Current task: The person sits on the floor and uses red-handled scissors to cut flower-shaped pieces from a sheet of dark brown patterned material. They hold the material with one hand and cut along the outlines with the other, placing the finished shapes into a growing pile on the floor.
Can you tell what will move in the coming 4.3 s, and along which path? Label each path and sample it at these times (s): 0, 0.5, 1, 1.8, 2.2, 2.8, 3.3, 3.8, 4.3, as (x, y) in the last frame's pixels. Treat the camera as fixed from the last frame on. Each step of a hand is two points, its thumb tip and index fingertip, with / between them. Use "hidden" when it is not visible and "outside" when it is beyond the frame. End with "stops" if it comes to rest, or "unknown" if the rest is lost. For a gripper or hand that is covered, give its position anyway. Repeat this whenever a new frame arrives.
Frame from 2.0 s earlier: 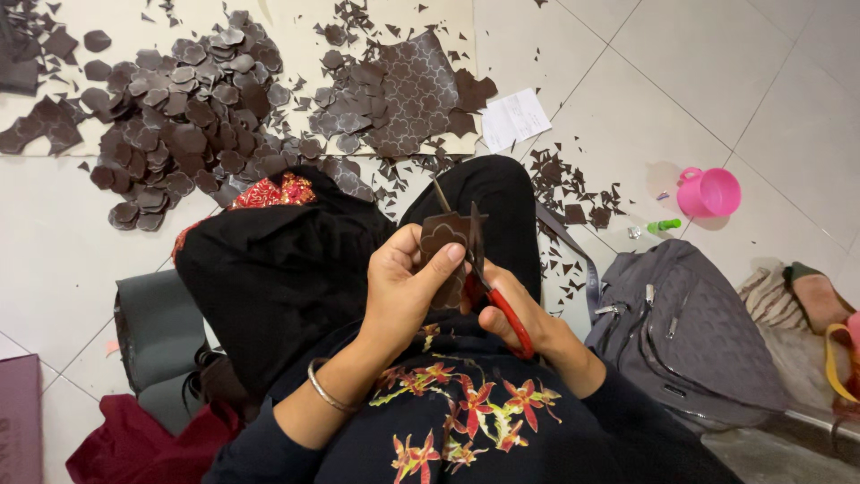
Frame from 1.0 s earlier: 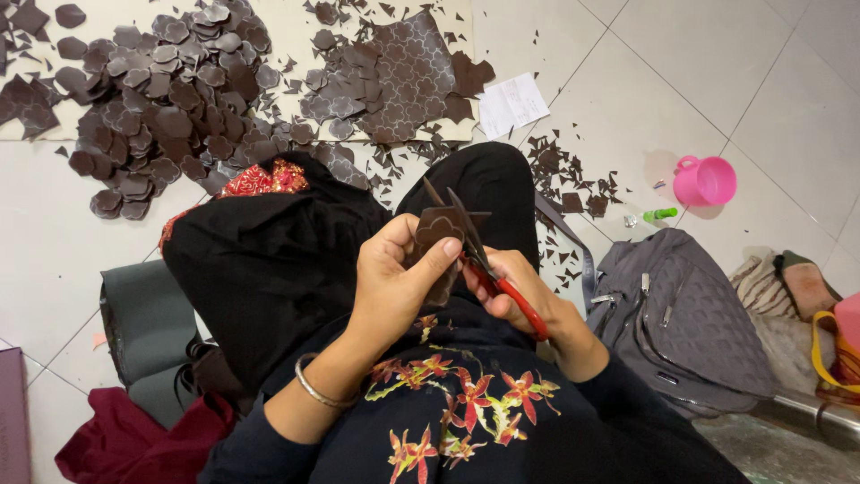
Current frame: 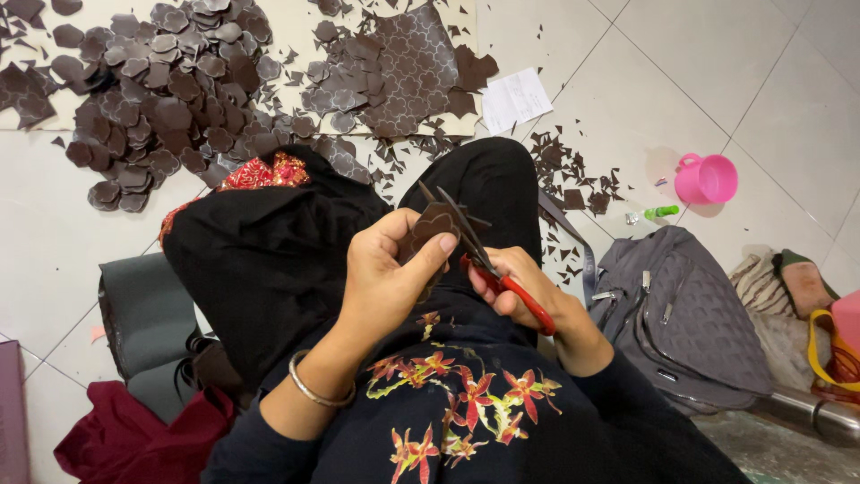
red-handled scissors: (481, 258) (480, 260) (486, 254) (465, 224) (429, 218) (421, 223) (451, 254) (465, 265) (458, 269)
brown patterned piece: (433, 234) (431, 235) (428, 230) (424, 259) (366, 238) (371, 227) (375, 217) (394, 231) (394, 232)
left hand: (449, 238)/(441, 246) (447, 238)/(439, 246) (445, 234)/(436, 240) (408, 249)/(410, 232) (398, 258)/(402, 223) (383, 177)/(373, 163) (408, 236)/(407, 210) (425, 237)/(421, 214) (426, 242)/(411, 212)
right hand: (512, 306)/(491, 290) (512, 305)/(490, 295) (514, 297)/(505, 293) (449, 259)/(452, 254) (412, 256)/(412, 249) (408, 254)/(421, 246) (463, 238)/(432, 254) (471, 295)/(437, 269) (471, 304)/(436, 281)

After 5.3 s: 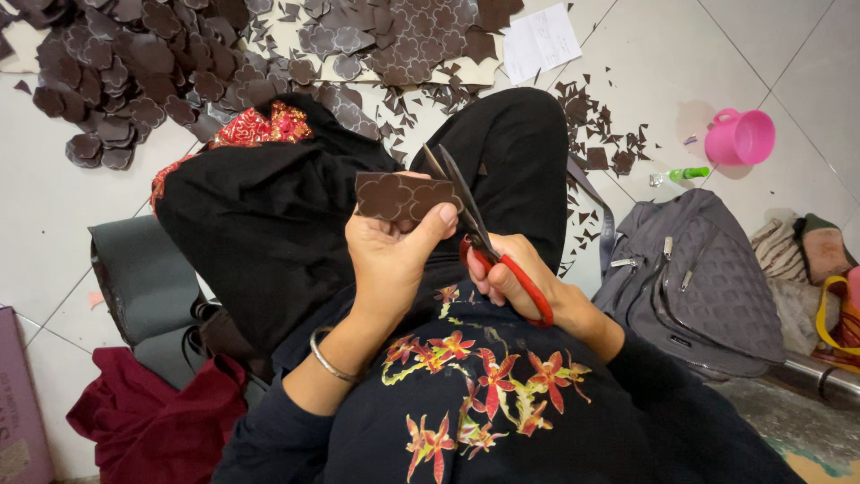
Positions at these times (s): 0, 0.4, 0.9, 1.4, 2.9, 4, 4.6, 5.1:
red-handled scissors: (482, 239) (484, 239) (519, 198) (533, 191) (474, 241) (480, 240) stops
brown patterned piece: (406, 198) (403, 196) (463, 220) (470, 205) (439, 181) (447, 181) (449, 182) (430, 170)
left hand: (446, 208)/(427, 183) (446, 207)/(433, 190) (447, 240)/(460, 211) (456, 221)/(458, 194) (447, 206)/(426, 193) (454, 201)/(438, 185) (457, 204)/(441, 179) (441, 189)/(421, 164)
right hand: (500, 273)/(483, 276) (503, 266)/(492, 281) (485, 231)/(488, 224) (497, 227)/(491, 230) (496, 290)/(448, 246) (507, 290)/(457, 253) (513, 291)/(465, 256) (506, 300)/(480, 266)

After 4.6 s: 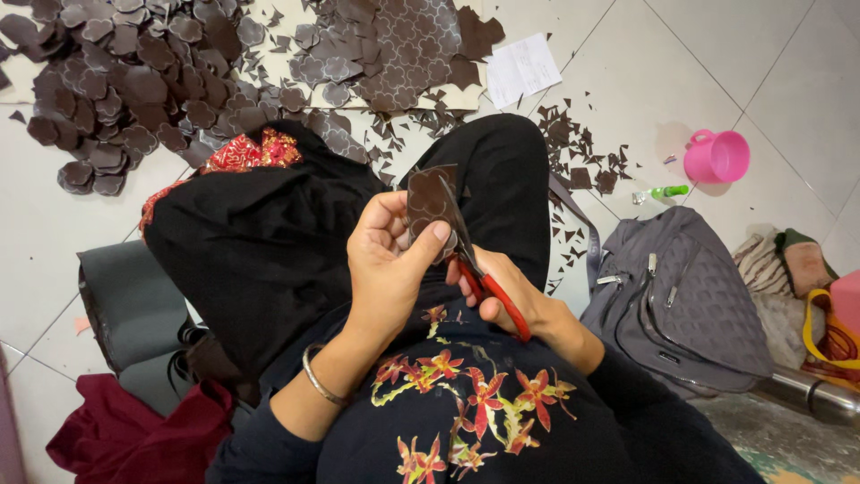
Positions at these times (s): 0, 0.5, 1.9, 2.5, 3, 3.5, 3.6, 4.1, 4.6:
red-handled scissors: (468, 262) (471, 261) (473, 259) (532, 203) (535, 195) (503, 230) (504, 237) (490, 258) (499, 261)
brown patterned piece: (433, 204) (414, 193) (423, 186) (457, 221) (461, 209) (412, 178) (408, 174) (417, 179) (425, 186)
left hand: (441, 225)/(425, 201) (424, 211)/(405, 187) (433, 207)/(410, 186) (456, 236)/(452, 206) (455, 231)/(451, 204) (413, 200)/(404, 177) (410, 196)/(400, 173) (418, 200)/(406, 178) (424, 209)/(419, 182)
right hand: (496, 310)/(452, 276) (491, 319)/(468, 285) (497, 316)/(472, 281) (494, 236)/(485, 228) (492, 225)/(485, 236) (490, 255)/(480, 242) (497, 266)/(487, 253) (493, 302)/(490, 279) (506, 304)/(501, 288)

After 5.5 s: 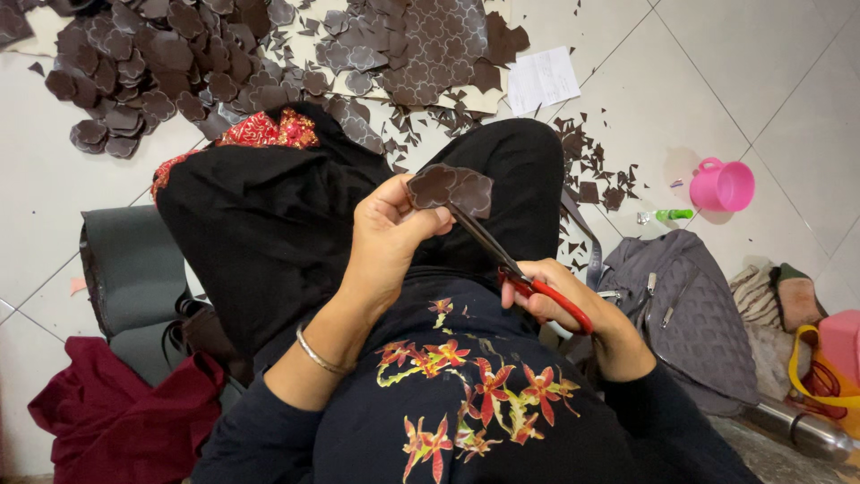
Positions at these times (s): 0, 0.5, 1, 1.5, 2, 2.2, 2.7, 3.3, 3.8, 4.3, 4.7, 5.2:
red-handled scissors: (513, 272) (514, 271) (515, 268) (516, 271) (520, 275) (521, 274) (527, 274) (524, 271) (523, 267) (520, 257) (515, 268) (510, 210)
left hand: (442, 208)/(442, 192) (440, 209)/(441, 190) (438, 210)/(443, 185) (442, 212)/(447, 186) (444, 216)/(448, 190) (445, 215)/(446, 191) (444, 214)/(448, 195) (443, 214)/(448, 196) (443, 211)/(455, 192) (436, 209)/(452, 189) (425, 184)/(426, 193) (459, 211)/(458, 208)
right hand: (535, 302)/(514, 305) (533, 298)/(524, 303) (524, 294)/(528, 303) (540, 296)/(523, 311) (528, 307)/(523, 307) (539, 307)/(530, 310) (543, 306)/(545, 308) (527, 300)/(538, 306) (518, 297)/(542, 293) (518, 296)/(525, 287) (513, 305)/(521, 284) (470, 227)/(485, 207)

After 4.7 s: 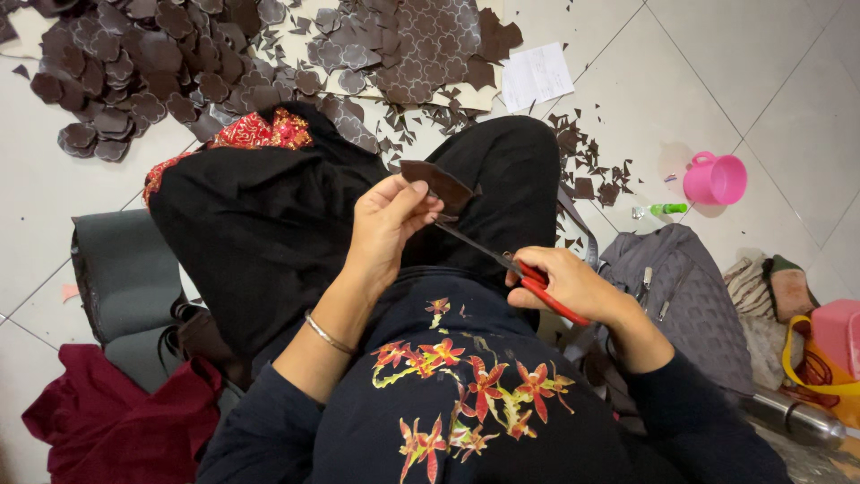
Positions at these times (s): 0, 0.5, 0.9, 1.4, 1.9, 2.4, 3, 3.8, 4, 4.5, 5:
red-handled scissors: (512, 265) (506, 208) (516, 190) (528, 201) (526, 203) (534, 207) (497, 254) stops
brown patterned piece: (437, 186) (459, 195) (462, 194) (467, 204) (463, 203) (450, 189) (473, 200) (477, 210) stops
left hand: (421, 183)/(422, 192) (455, 209)/(455, 207) (452, 212)/(458, 210) (462, 215)/(466, 219) (458, 211)/(464, 210) (441, 205)/(448, 200) (461, 223)/(455, 186) (467, 237)/(439, 184) (466, 234)/(439, 184) (468, 234)/(444, 183) (469, 234)/(447, 186)
right hand: (511, 302)/(518, 281) (467, 226)/(481, 205) (472, 215)/(475, 204) (483, 225)/(485, 227) (481, 228)/(485, 229) (500, 234)/(494, 216) (510, 302)/(464, 252) (530, 307)/(469, 279) (529, 304)/(471, 282) (525, 306)/(469, 278) (527, 303)/(493, 292)

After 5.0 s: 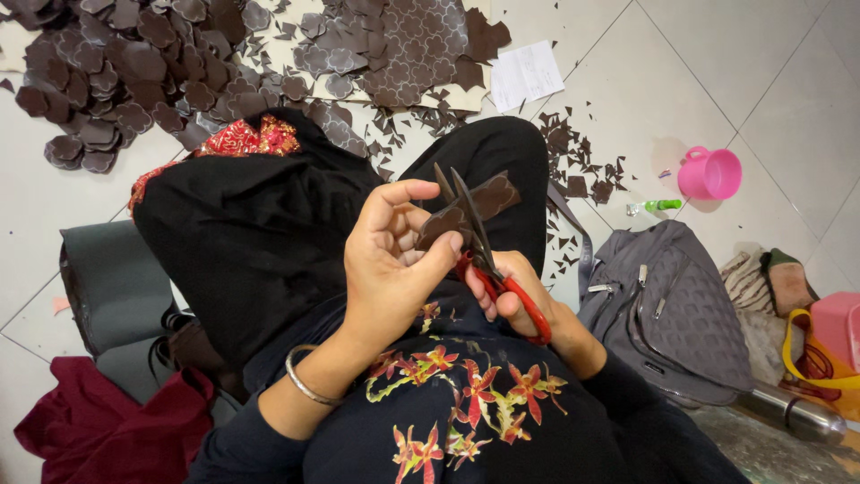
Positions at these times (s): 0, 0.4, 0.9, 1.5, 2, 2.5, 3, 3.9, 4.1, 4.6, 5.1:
red-handled scissors: (486, 261) (491, 260) (496, 257) (487, 256) (488, 258) (508, 225) (497, 209) (515, 207) (518, 205) (512, 198) (505, 194)
brown patterned piece: (458, 212) (448, 218) (430, 218) (434, 219) (434, 221) (434, 217) (447, 221) (357, 167) (256, 55) hidden hidden
left hand: (454, 238)/(431, 190) (448, 236)/(430, 198) (438, 229)/(437, 207) (444, 232)/(443, 214) (441, 233)/(441, 216) (441, 226)/(444, 208) (447, 232)/(454, 214) (354, 170)/(350, 152) (246, 82)/(205, 67) (379, 165)/(371, 152) (374, 148)/(367, 128)
right hand: (515, 307)/(484, 294) (517, 305)/(497, 296) (523, 300)/(470, 272) (519, 303)/(479, 284) (521, 304)/(490, 292) (501, 282)/(475, 241) (470, 235)/(472, 228) (492, 229)/(492, 217) (494, 226)/(494, 217) (491, 221)/(490, 214) (485, 218)/(485, 211)

